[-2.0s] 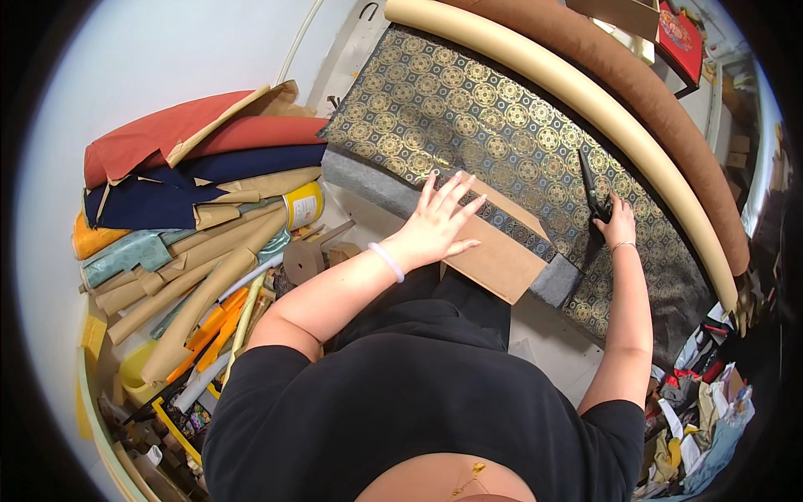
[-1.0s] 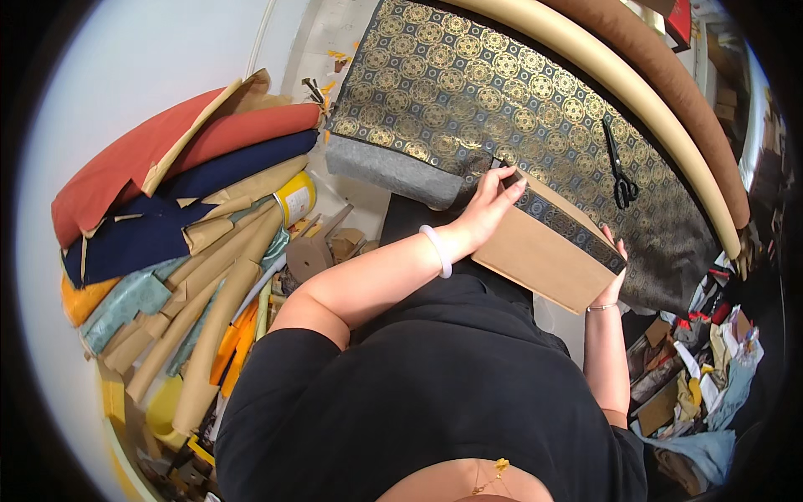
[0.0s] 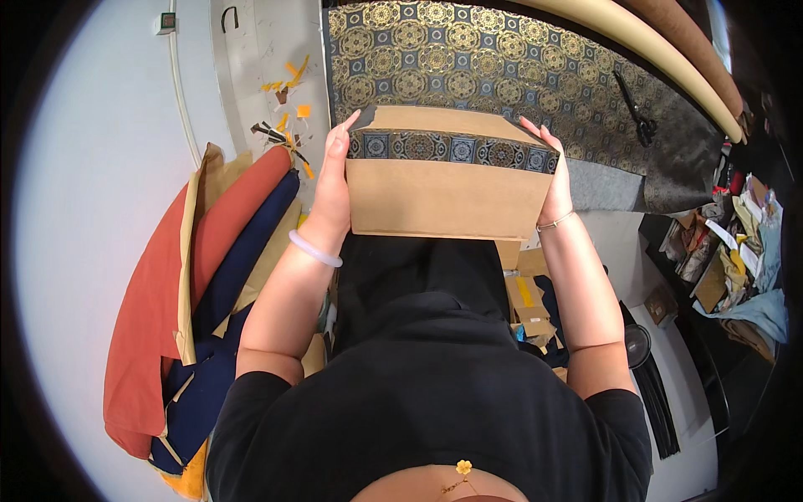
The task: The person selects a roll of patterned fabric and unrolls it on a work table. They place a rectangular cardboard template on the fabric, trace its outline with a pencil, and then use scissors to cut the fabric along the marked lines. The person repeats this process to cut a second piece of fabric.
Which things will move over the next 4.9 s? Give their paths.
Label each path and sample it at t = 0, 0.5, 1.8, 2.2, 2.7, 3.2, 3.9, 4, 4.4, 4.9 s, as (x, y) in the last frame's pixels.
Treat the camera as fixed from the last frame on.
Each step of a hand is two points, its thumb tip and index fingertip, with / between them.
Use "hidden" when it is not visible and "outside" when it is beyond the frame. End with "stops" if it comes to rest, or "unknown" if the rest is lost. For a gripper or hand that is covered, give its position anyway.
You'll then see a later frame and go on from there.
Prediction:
plain brown cardboard box: (445, 201) (444, 189) (426, 143) (442, 156) (449, 192) (446, 226) (453, 215) (456, 216) (466, 210) (466, 210)
box lid with patterned fabric trim: (449, 134) (442, 127) hidden hidden (449, 124) (442, 158) (444, 150) (449, 150) (462, 143) (469, 137)
left hand: (337, 132)/(362, 114) (327, 128)/(354, 111) (335, 101)/(309, 81) (351, 102)/(335, 86) (385, 137)/(368, 114) (382, 192)/(367, 155) (374, 178)/(356, 147) (375, 180)/(357, 148) (387, 173)/(368, 140) (394, 177)/(375, 134)
right hand: (544, 127)/(516, 120) (534, 113)/(507, 108) (572, 214)/(558, 196) (574, 220)/(566, 200) (535, 135)/(531, 117) (531, 182)/(529, 156) (532, 169)/(530, 144) (537, 171)/(532, 145) (550, 172)/(543, 143) (556, 166)/(548, 141)

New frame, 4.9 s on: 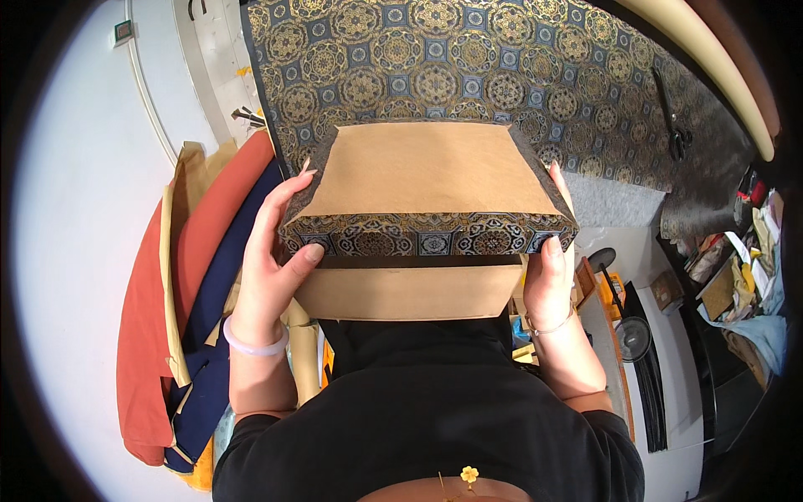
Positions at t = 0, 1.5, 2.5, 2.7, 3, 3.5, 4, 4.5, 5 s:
plain brown cardboard box: (408, 290) (408, 290) (408, 290) (408, 290) (408, 290) (408, 290) (433, 265) (403, 279) (642, 292)
box lid with patterned fabric trim: (427, 183) (434, 196) (442, 176) (444, 172) (453, 170) (469, 166) (434, 138) (450, 139) (462, 150)
left hand: (324, 248)/(304, 181) (352, 291)/(337, 222) (346, 280)/(328, 190) (344, 270)/(325, 185) (358, 254)/(333, 173) (366, 215)/(389, 157) (331, 175)/(351, 122) (350, 175)/(368, 122) (372, 182)/(399, 128)
right hand: (550, 234)/(551, 170) (536, 273)/(552, 198) (567, 250)/(565, 181) (568, 245)/(563, 179) (568, 234)/(558, 166) (510, 261)/(508, 216) (441, 313)/(483, 260) (458, 291)/(446, 270) (622, 349)/(674, 328)

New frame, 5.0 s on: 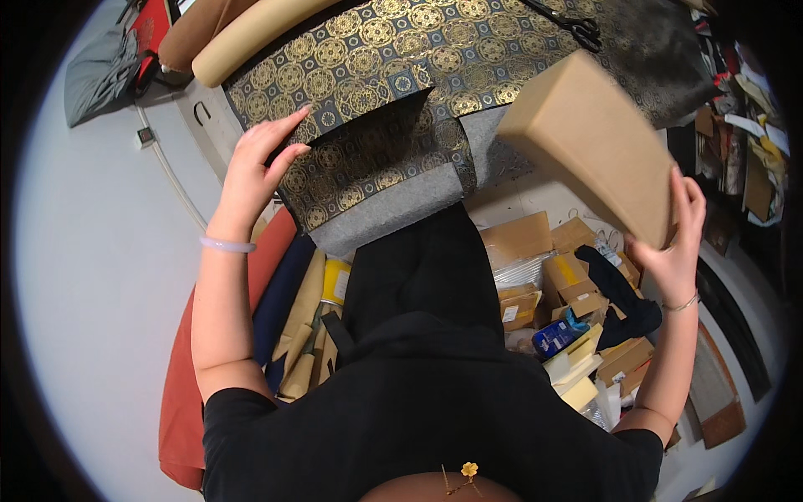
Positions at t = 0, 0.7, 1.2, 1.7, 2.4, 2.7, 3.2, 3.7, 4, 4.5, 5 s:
plain brown cardboard box: (592, 146) (548, 71) stops
box lid with patterned fabric trim: (351, 110) (361, 116) (379, 124) (384, 106) (372, 108) (368, 99) (370, 94) (372, 96) (347, 82) (345, 83) (353, 78)
left hand: (303, 150)/(304, 112) (303, 150)/(295, 122) (297, 143)/(266, 121) (306, 136)/(292, 120) (303, 133)/(293, 118) (301, 132)/(296, 120) (301, 138)/(300, 134) (301, 139)/(297, 133) stops
right hand: (635, 236)/(666, 168) (512, 123)/(527, 74) (432, 85)/(429, 66) (435, 81)/(440, 68) (432, 77)/(435, 68) (430, 76)/(431, 66) (431, 82)/(434, 74) (428, 83)/(431, 75) (431, 87)/(432, 76) (435, 85)/(438, 80) (436, 82)/(440, 77)

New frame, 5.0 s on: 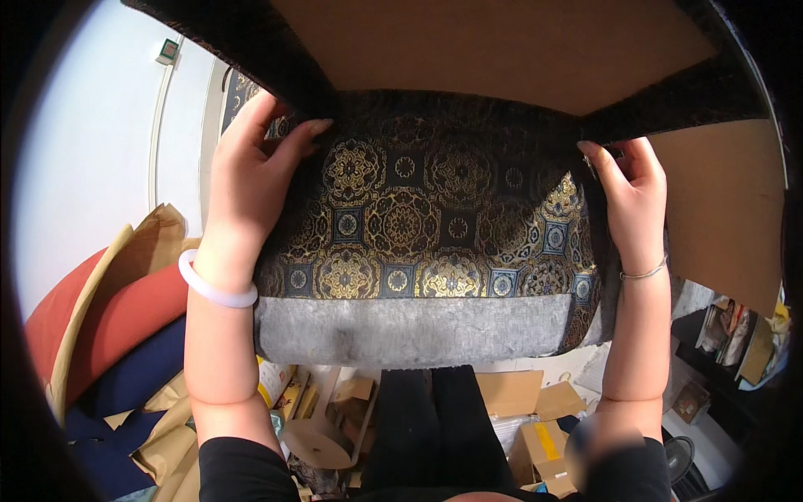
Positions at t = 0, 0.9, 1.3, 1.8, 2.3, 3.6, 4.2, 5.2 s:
box lid with patterned fabric trim: (477, 53) (465, 56) (458, 60) (459, 63) (456, 66) (503, 68) (489, 76) (454, 89)
left hand: (312, 128)/(306, 91) (304, 129)/(300, 101) (299, 131)/(297, 104) (300, 131)/(297, 109) (302, 129)/(300, 102) (316, 121)/(307, 89) (310, 125)/(305, 107) (304, 124)/(297, 93)

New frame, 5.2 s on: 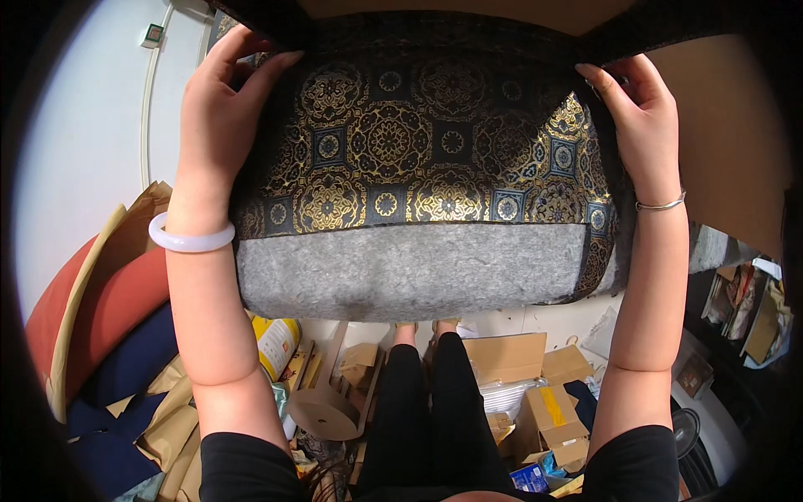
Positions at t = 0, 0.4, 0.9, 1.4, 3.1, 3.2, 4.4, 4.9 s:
box lid with patterned fabric trim: (445, 13) (449, 13) (433, 8) (435, 11) outside outside outside outside
left hand: (290, 59)/(282, 30) (288, 60)/(281, 38) (281, 63)/(278, 47) (278, 64)/(275, 41) (157, 78)/(116, 17) unknown
right hand: (591, 65)/(590, 60) (591, 66)/(591, 60) (621, 67)/(619, 37) (609, 71)/(609, 44) (581, 85)/(590, 60) stops

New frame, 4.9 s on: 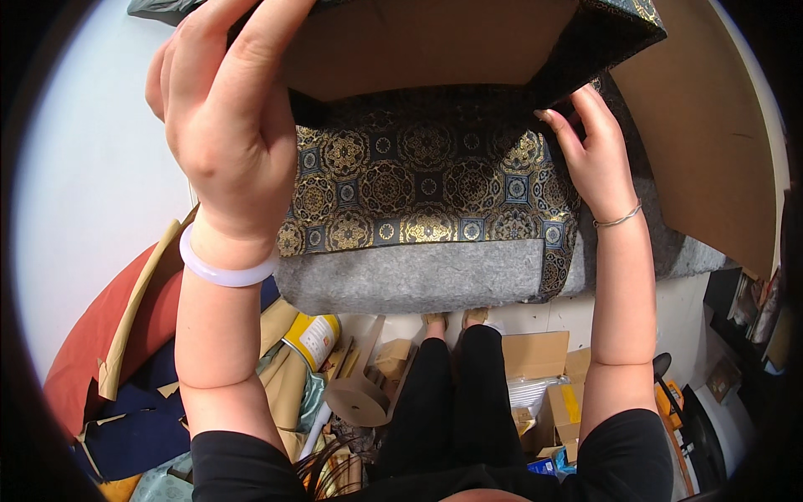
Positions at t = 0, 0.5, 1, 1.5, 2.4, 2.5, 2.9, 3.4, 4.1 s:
plain brown cardboard box: (705, 132) (705, 132) (705, 132) (705, 132) (701, 111) (718, 120) (782, 297) (439, 327) (397, 240)
box lid with patterned fabric trim: (433, 48) (434, 48) (443, 63) (428, 85) (455, 65) (460, 63) (432, 71) (437, 57) (417, 50)
left hand: (266, 28)/outside (265, 24)/outside (302, 81)/(336, 10) (333, 105)/(357, 24) (303, 102)/(387, 25) (302, 101)/(388, 24) (285, 98)/(379, 24) (304, 79)/(396, 35) (301, 76)/(409, 38)
right hand: (548, 114)/(554, 87) (547, 114)/(553, 86) (540, 123)/(545, 93) (713, 206)/(753, 133) (716, 156)/(749, 106) (728, 174)/(762, 114) unknown

